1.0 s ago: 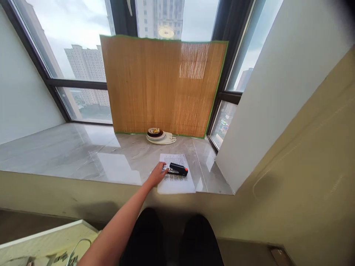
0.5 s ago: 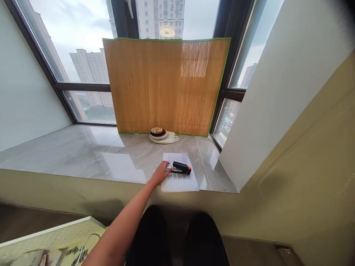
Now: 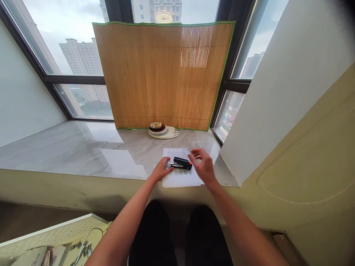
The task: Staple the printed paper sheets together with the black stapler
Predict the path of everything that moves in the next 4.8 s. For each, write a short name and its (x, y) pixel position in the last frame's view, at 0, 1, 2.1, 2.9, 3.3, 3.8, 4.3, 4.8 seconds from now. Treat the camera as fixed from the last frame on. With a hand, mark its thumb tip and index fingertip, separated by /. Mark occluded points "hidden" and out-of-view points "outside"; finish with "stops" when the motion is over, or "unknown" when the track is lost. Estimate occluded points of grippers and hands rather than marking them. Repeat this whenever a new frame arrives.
black stapler with orange button: (182, 163) (174, 165) (184, 164) stops
left hand: (172, 169)/(172, 160) (161, 157)/(168, 158) (178, 173)/(180, 168) (157, 165)/(156, 161) (157, 165)/(156, 162) (156, 166)/(156, 162) (162, 148)/(166, 145) (161, 149)/(165, 146)
right hand: (185, 160)/(188, 154) (182, 172)/(175, 169) (177, 176)/(174, 175) (198, 149)/(197, 147) (194, 146)/(192, 145) (196, 153)/(195, 154) stops

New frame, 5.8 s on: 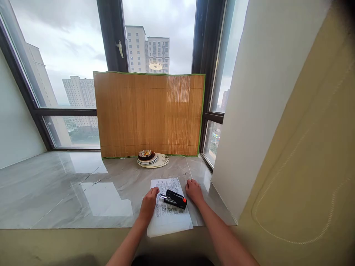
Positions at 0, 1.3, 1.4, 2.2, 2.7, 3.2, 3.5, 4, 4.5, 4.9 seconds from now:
black stapler with orange button: (175, 199) (172, 199) (173, 199) (172, 199) (176, 197) (175, 201) (173, 201) (194, 189) (191, 190) (189, 189)
left hand: (157, 192)/(160, 191) (162, 201)/(164, 199) (162, 201)/(164, 197) (163, 201)/(164, 197) (164, 198)/(166, 198) (163, 204)/(166, 197) (162, 203)/(165, 198) (166, 201)/(167, 197) stops
right hand: (188, 185)/(186, 187) (175, 202)/(173, 200) (175, 202)/(174, 200) (174, 203)/(174, 201) (175, 199)/(175, 195) (174, 204)/(173, 199) (172, 206)/(172, 200) (192, 189)/(192, 182) (189, 191)/(187, 184) (189, 190)/(184, 184)

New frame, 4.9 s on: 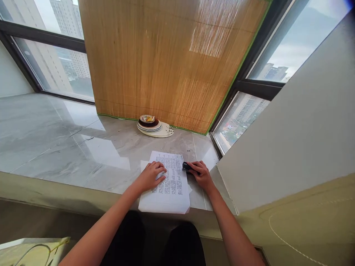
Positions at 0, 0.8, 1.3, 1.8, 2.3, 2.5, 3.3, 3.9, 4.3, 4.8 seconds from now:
black stapler with orange button: (190, 168) (198, 164) (172, 173) (191, 181) (166, 174) stops
printed paper sheets: (166, 183) (165, 181) (166, 182) (184, 185) (183, 183) (182, 181) (134, 177) (141, 175) (157, 179) (158, 179)
left hand: (165, 176)/(166, 173) (164, 176)/(166, 174) (153, 172)/(162, 171) (122, 160)/(124, 154) (116, 161)/(116, 154) (116, 161)/(116, 155) (113, 160)/(116, 156) stops
right hand: (191, 169)/(187, 162) (200, 167)/(198, 157) (173, 177)/(174, 166) (197, 171)/(195, 167) (185, 159)/(186, 152) (182, 158)/(182, 151) (139, 153)/(138, 147) (149, 155)/(147, 149) (162, 160)/(159, 156) (171, 166)/(169, 158)

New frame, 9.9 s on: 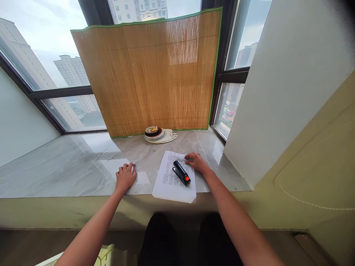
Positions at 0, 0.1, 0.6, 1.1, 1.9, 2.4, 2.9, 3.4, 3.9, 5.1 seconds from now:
left hand: (133, 170)/(134, 166) (133, 170)/(134, 166) (133, 170)/(134, 166) (134, 169)/(134, 166) (134, 170)/(134, 166) (134, 169)/(134, 166) (134, 169)/(134, 166) (134, 170)/(134, 166) (134, 169)/(134, 166) (173, 178)/(174, 170)
right hand: (186, 163)/(184, 159) (186, 163)/(184, 159) (187, 162)/(184, 160) (186, 162)/(185, 159) (188, 160)/(186, 155) (190, 159)/(187, 156) (190, 158)/(186, 158) (186, 161)/(182, 159) (185, 162)/(182, 158) (185, 173)/(186, 166)

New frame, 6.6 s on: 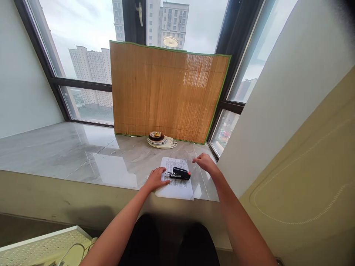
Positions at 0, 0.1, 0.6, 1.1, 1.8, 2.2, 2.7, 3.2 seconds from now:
black stapler with orange button: (180, 174) (180, 174) (178, 173) (175, 165) (178, 167) (178, 174) stops
small silver staple strip: hidden hidden hidden hidden (153, 174) (157, 178) (168, 181) (199, 157)
left hand: (169, 181)/(167, 170) (169, 181)/(167, 170) (168, 174)/(165, 166) (150, 165)/(163, 159) (145, 167)/(157, 158) (148, 168)/(161, 162) (161, 171)/(174, 165) (148, 172)/(159, 166)
right hand: (193, 162)/(194, 166) (191, 166)/(193, 169) (180, 174)/(180, 170) (177, 169)/(171, 165) (177, 170)/(176, 165) (173, 168)/(173, 164) (169, 185)/(167, 189) (198, 157)/(197, 158)

